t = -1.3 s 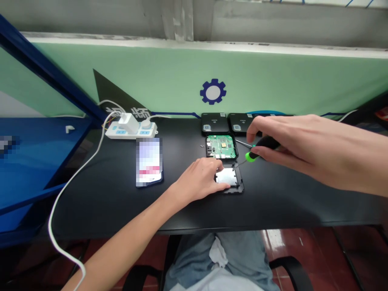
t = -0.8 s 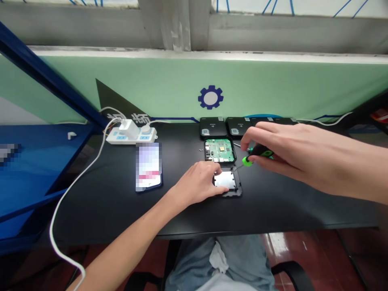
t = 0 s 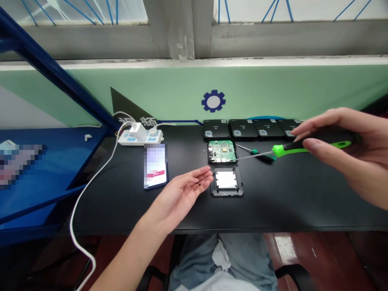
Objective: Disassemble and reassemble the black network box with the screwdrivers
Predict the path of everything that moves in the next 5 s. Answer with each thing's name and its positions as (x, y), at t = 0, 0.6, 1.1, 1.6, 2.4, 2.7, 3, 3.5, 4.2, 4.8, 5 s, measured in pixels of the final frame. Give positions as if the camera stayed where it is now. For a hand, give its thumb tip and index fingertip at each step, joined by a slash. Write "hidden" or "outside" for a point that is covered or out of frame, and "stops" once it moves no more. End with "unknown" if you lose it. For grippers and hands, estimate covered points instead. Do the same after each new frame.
large green and black screwdriver: (285, 150) (288, 165) (287, 169) (286, 170) (273, 174) (269, 173) (268, 172) (272, 175) (288, 176) (268, 171) (260, 170)
left hand: (199, 181)/(207, 170) (203, 185)/(208, 173) (197, 178)/(201, 181) (210, 181)/(213, 178) (217, 182)/(215, 183) (214, 180)/(214, 183) (216, 180)/(214, 184) (217, 178)/(215, 184) (240, 193)/(240, 195) (236, 187)/(240, 188) (235, 186)/(239, 187)
right hand: (301, 141)/(297, 134) (304, 155)/(299, 156) (301, 154)/(298, 156) (302, 154)/(298, 157) (289, 163)/(283, 162) (285, 167)/(278, 155) (284, 164)/(279, 151) (288, 169)/(284, 154) (299, 162)/(295, 159) (271, 168)/(265, 164) (260, 169)/(257, 170)

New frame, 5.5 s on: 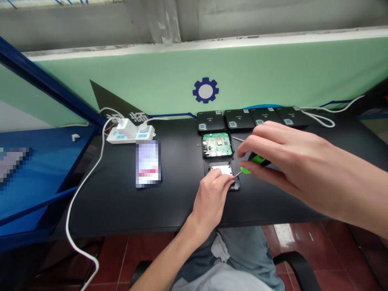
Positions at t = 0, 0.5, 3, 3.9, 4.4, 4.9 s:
left hand: (231, 179)/(236, 182) (218, 184)/(221, 174) (220, 182)/(216, 167) stops
right hand: (248, 166)/(241, 165) (251, 164)/(245, 163) (250, 165)/(252, 154) unknown

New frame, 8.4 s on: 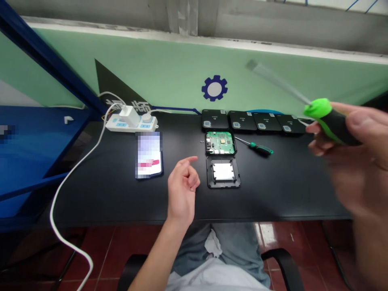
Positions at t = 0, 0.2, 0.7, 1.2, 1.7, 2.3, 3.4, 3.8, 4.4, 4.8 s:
large green and black screwdriver: hidden (272, 143) (215, 196) (236, 186) (232, 187) (240, 196) (254, 179) (245, 154) (235, 153) (229, 154)
left hand: (192, 161)/(197, 159) (184, 165)/(196, 159) (187, 166)/(212, 163) (213, 190)/(218, 183) (214, 201)/(227, 196) (193, 181)/(199, 181) (202, 187)/(208, 184) (213, 172)/(216, 172) (212, 170)/(216, 171) (213, 174)/(214, 166)

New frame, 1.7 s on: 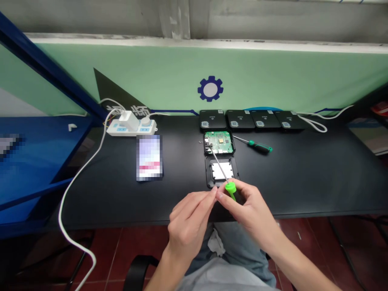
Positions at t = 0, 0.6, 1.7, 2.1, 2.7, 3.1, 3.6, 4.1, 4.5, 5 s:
large green and black screwdriver: (230, 186) (238, 195) (250, 177) (239, 153) (230, 152) (224, 153) (224, 156) (223, 154) (221, 153) (222, 157)
left hand: (212, 200)/(224, 195) (192, 181)/(197, 181) (201, 187)/(206, 184) (212, 171)/(215, 172) (211, 170)/(216, 171) (213, 174)/(213, 165) (219, 179)/(216, 164) (217, 178)/(215, 164) (217, 178)/(214, 171) (217, 179)/(215, 171)
right hand: (215, 189)/(220, 201) (242, 199)/(242, 198) (248, 184)/(252, 176) (234, 157)/(233, 137) (224, 156)/(223, 145) (228, 153)/(228, 150) (219, 150)/(232, 151) (217, 145)/(229, 146) (218, 151)/(224, 147) (207, 146)/(240, 152)

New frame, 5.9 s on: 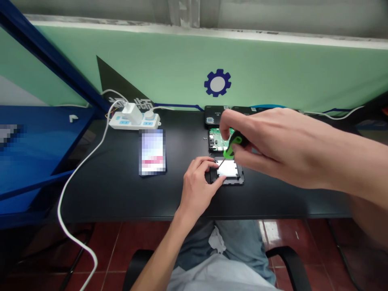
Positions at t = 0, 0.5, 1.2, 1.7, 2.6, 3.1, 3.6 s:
right hand: (228, 146)/(232, 143) (231, 141)/(242, 143) (229, 143)/(242, 147) (229, 146)/(235, 143) (225, 145)/(228, 146) (221, 143)/(237, 144) (224, 142)/(240, 141)

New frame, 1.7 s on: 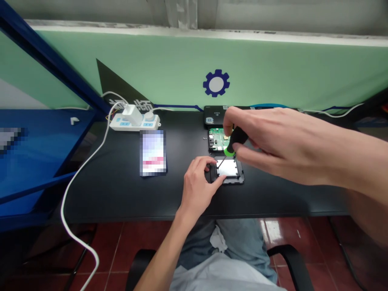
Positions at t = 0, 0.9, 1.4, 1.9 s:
right hand: (228, 145)/(234, 142) (224, 144)/(227, 145) stops

